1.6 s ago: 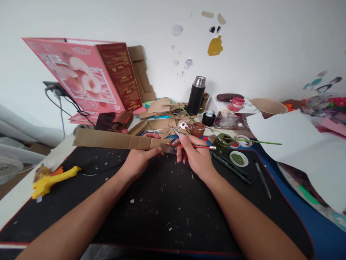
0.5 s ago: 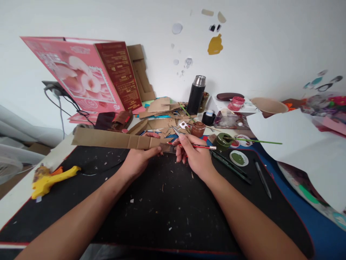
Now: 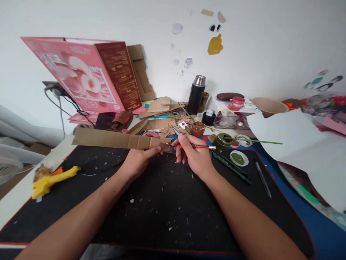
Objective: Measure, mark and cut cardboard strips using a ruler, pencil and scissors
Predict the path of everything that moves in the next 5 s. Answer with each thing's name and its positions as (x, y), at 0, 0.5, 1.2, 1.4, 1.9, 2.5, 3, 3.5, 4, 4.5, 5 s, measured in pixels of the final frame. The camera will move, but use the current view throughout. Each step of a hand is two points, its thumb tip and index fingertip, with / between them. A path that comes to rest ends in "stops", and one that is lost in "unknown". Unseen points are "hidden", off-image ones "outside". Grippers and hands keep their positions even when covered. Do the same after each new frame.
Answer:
long cardboard strip: (122, 141) (122, 140) (105, 139) (104, 139) (107, 137) (110, 136) (109, 129) (112, 130) (114, 132) (115, 132) (127, 133)
red pencil: (193, 146) (193, 146) (173, 164) (171, 162) (152, 171) stops
clear plastic ruler: (172, 149) (173, 149) (170, 132) (169, 133) (170, 134) (184, 137) (157, 161) (156, 164) (157, 172) stops
red and yellow scissors: hidden hidden (184, 141) (184, 141) (184, 141) (184, 141) (184, 141) (184, 141) (181, 143) (179, 143) (161, 148)
left hand: (163, 147)/(157, 137) (163, 146)/(157, 138) (150, 136)/(143, 128) (149, 136)/(142, 127) (148, 136)/(142, 127) (144, 132)/(142, 127) (139, 127)/(140, 130) (140, 127)/(141, 134) (141, 128)/(141, 142) (141, 128)/(142, 142) (147, 132)/(152, 132)
right hand: (178, 133)/(174, 146) (178, 134)/(173, 146) (159, 161)/(159, 164) (162, 158)/(155, 154) (165, 148)/(162, 148) (176, 134)/(177, 152) (155, 160)/(164, 170) (161, 162)/(168, 170) (187, 149)/(190, 146) (188, 150)/(187, 147) (164, 149)/(168, 145)

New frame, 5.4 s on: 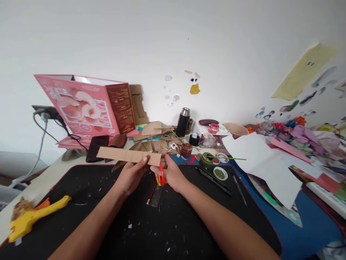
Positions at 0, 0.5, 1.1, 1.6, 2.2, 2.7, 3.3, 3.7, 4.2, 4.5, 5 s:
long cardboard strip: (130, 155) (119, 157) (136, 160) (138, 157) (126, 158) (117, 156) (111, 156) (104, 157) (108, 160) (104, 162) (105, 162)
red and yellow scissors: (158, 168) (168, 160) (171, 160) (174, 157) (166, 165) (162, 152) (162, 166) (158, 170) stops
left hand: (148, 156)/(151, 155) (144, 152)/(143, 155) (159, 161)/(158, 166) (165, 171)/(159, 171) (145, 152)/(146, 158) (135, 148)/(136, 153) (130, 146)/(129, 150) (123, 145)/(123, 146) (133, 148)/(133, 147) (130, 148)/(130, 148) (131, 149)/(132, 151)
right hand: (149, 169)/(156, 160) (162, 162)/(166, 158) (163, 159)/(168, 164) (169, 154)/(171, 161) (158, 164)/(161, 166) (163, 150)/(161, 155) (162, 159)/(150, 162) (157, 167)/(146, 165) (151, 170)/(146, 168) stops

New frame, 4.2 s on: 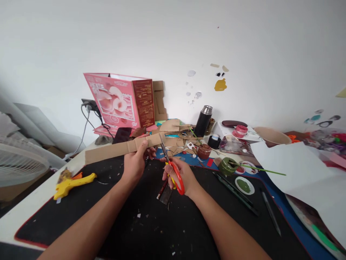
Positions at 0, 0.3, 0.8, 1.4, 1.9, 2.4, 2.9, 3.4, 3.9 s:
right hand: (163, 164)/(159, 162) (164, 164)/(159, 162) (164, 164)/(159, 162) (163, 164)/(159, 163) (163, 163)/(160, 162) (162, 162)/(163, 164) (164, 161)/(165, 166) (160, 165)/(166, 170) (162, 163)/(162, 165)

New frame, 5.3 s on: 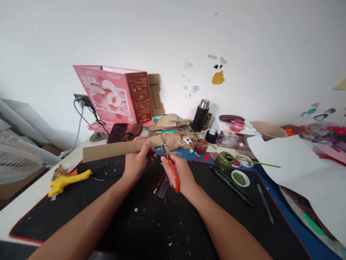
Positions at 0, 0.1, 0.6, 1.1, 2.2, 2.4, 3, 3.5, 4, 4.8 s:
long cardboard strip: (123, 148) (123, 148) (125, 148) (122, 146) (129, 144) (131, 144) (143, 148) (147, 141) (157, 141) (157, 149)
red and yellow scissors: (169, 162) (169, 162) (169, 162) (173, 158) (190, 168) (197, 172) (190, 183) stops
left hand: (152, 140)/(148, 139) (151, 140)/(148, 139) (152, 141)/(149, 139) (148, 137)/(145, 133) (151, 140)/(151, 137) (152, 143)/(154, 140) (159, 152)/(164, 147) (147, 139)/(151, 147) (148, 137)/(146, 145) (153, 147)/(147, 149)
right hand: (160, 158)/(166, 168) (160, 158)/(166, 168) (162, 160)/(167, 168) (162, 154)/(168, 162) (181, 165)/(189, 171) (188, 168)/(197, 169) (169, 157)/(173, 160) (172, 141)/(177, 153) (182, 144)/(185, 155) (178, 153)/(177, 143)

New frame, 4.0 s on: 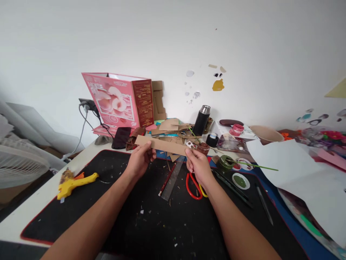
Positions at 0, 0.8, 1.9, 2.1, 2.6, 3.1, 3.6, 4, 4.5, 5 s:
long cardboard strip: (162, 145) (164, 152) (162, 150) (157, 148) (165, 154) (169, 154) (171, 152) (171, 152) (170, 153) (174, 151)
left hand: (154, 141)/(152, 149) (159, 151)/(153, 152) (160, 145)/(156, 154) (159, 144)/(152, 152) (165, 148)/(159, 157) (172, 155)/(165, 164) (165, 150)/(160, 154) (166, 151)/(162, 155) (161, 145)/(156, 155) (162, 145)/(154, 158)
right hand: (186, 148)/(188, 159) (182, 157)/(181, 147) (177, 154)/(179, 164) (176, 155)/(180, 167) (171, 160)/(172, 167) (168, 163)/(173, 171) (170, 161)/(171, 168) (169, 162)/(171, 169) (169, 163)/(174, 172) (171, 159)/(174, 166)

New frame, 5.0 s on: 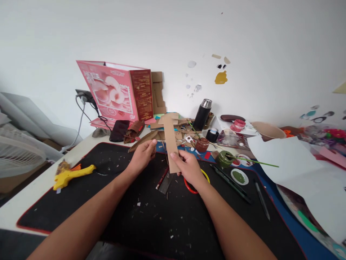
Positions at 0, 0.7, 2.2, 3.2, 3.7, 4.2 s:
long cardboard strip: (171, 144) (173, 146) (163, 158) (156, 189) (160, 193) (160, 193)
red pencil: (162, 178) hidden (138, 145) (163, 170) (169, 165) (164, 160)
clear plastic ruler: (167, 182) hidden (134, 149) (170, 164) (170, 160) (167, 155)
left hand: (159, 138)/(152, 152) (163, 171)/(165, 162) (134, 154)/(127, 162) (158, 178)/(154, 186) (164, 173)/(161, 182) (160, 170)/(154, 181)
right hand: (169, 153)/(171, 160) (169, 152)/(172, 161) (162, 167)/(168, 175) (164, 172)/(165, 175) (162, 172)/(164, 175) (167, 155)/(168, 162)

